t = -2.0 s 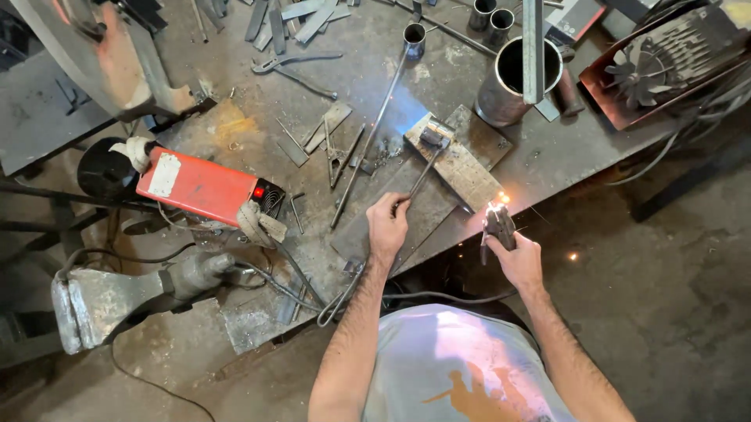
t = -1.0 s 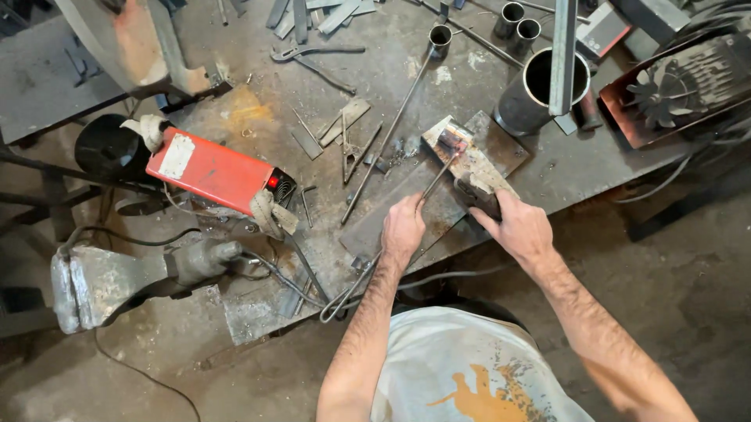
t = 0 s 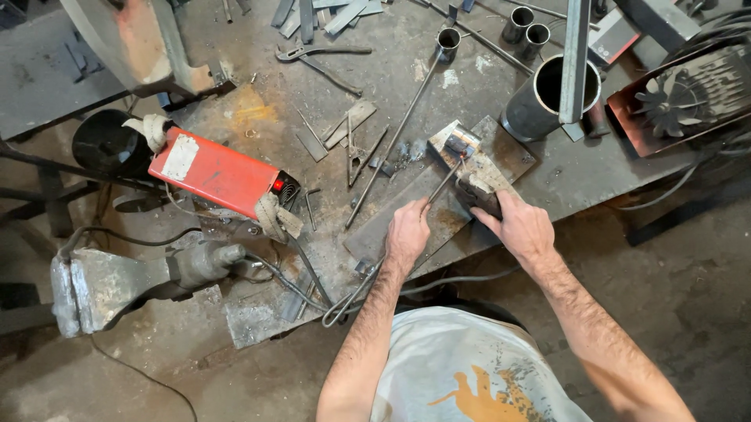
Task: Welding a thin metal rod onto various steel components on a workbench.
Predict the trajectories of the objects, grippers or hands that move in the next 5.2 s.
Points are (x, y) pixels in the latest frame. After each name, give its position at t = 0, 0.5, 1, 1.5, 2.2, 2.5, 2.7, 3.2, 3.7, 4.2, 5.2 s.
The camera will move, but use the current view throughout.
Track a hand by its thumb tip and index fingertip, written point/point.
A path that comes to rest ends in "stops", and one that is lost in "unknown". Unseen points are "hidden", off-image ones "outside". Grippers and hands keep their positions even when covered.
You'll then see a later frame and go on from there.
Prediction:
welding electrode holder: (479, 196) (481, 197) (483, 195) (485, 197) (489, 196) (495, 196) (521, 199) (551, 221) (479, 205) (471, 196) (473, 193)
thin metal rod with steel tube cup at its end: (438, 191) (434, 192) (435, 190) (434, 191) (436, 192) (436, 194) (433, 200) (428, 203) (421, 199) stops
left hand: (427, 209)/(426, 206) (424, 208)/(426, 200) (421, 211)/(427, 201) (427, 204)/(425, 195) (425, 207)/(425, 199) (425, 206)/(425, 199) (424, 217)/(420, 213) (408, 227)/(406, 225) (402, 218)/(405, 224) stops
right hand: (475, 212)/(500, 202) (476, 213)/(498, 195) (477, 211)/(499, 192) (482, 210)/(503, 194) (482, 208)/(502, 192) (488, 208)/(509, 194) (509, 213)/(522, 210) (537, 236)/(542, 225) (474, 222)/(499, 213) (469, 211)/(495, 204) (470, 211)/(495, 202)

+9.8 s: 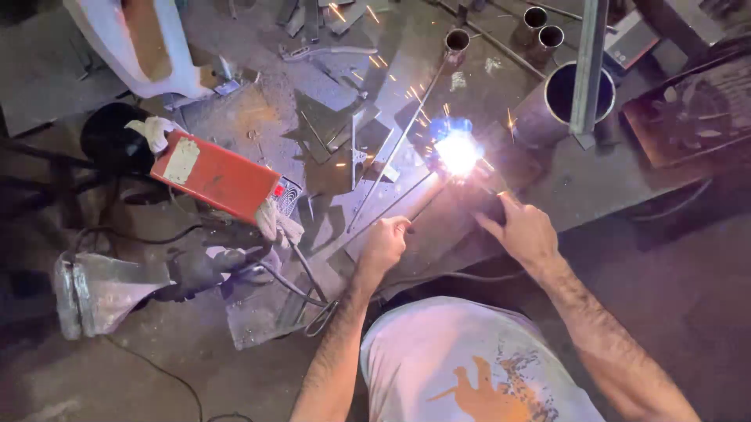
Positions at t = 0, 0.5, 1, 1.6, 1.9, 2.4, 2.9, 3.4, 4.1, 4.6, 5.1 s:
welding electrode holder: (486, 199) (485, 198) (480, 203) (480, 200) (482, 202) (484, 205) (482, 213) (499, 243) (576, 283) (600, 306) (599, 300)
thin metal rod with steel tube cup at its end: (422, 206) (421, 205) (420, 204) (420, 205) (419, 207) (421, 210) (420, 206) (420, 209) (430, 218) (421, 211) (407, 231)
left hand: (404, 223)/(410, 224) (402, 223)/(407, 223) (403, 222)/(404, 221) (403, 223)/(405, 225) (403, 223)/(406, 225) (400, 229)/(408, 228) (405, 221)/(404, 220) (403, 225)/(404, 226) (411, 245)/(408, 245) (403, 238)/(399, 229) (389, 257)/(394, 251)
right hand: (477, 215)/(498, 201) (479, 215)/(499, 194) (476, 219)/(495, 199) (476, 217)/(498, 202) (476, 216)/(498, 199) (476, 217)/(494, 194) (478, 228)/(497, 212) (493, 259)/(511, 250) (606, 286)/(559, 279) (637, 331)/(576, 305) (623, 324)/(578, 306)

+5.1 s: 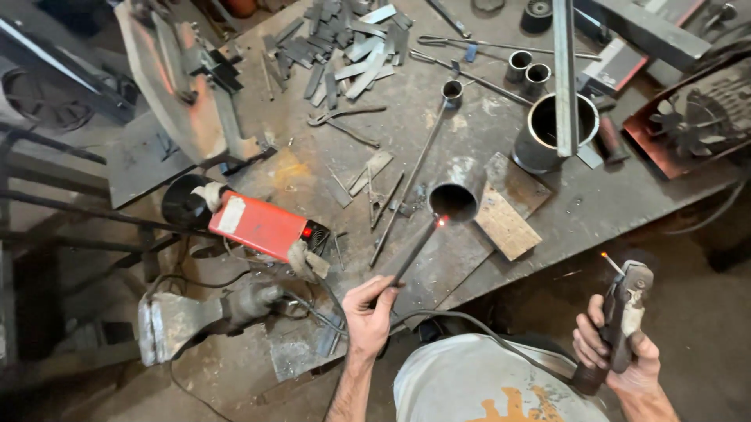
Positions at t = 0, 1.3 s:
thin metal rod with steel tube cup at its end: (408, 260) (392, 223)
left hand: (393, 286)/(398, 279) (380, 262)/(382, 260)
right hand: (646, 343)/(602, 326) (661, 334)/(597, 327)

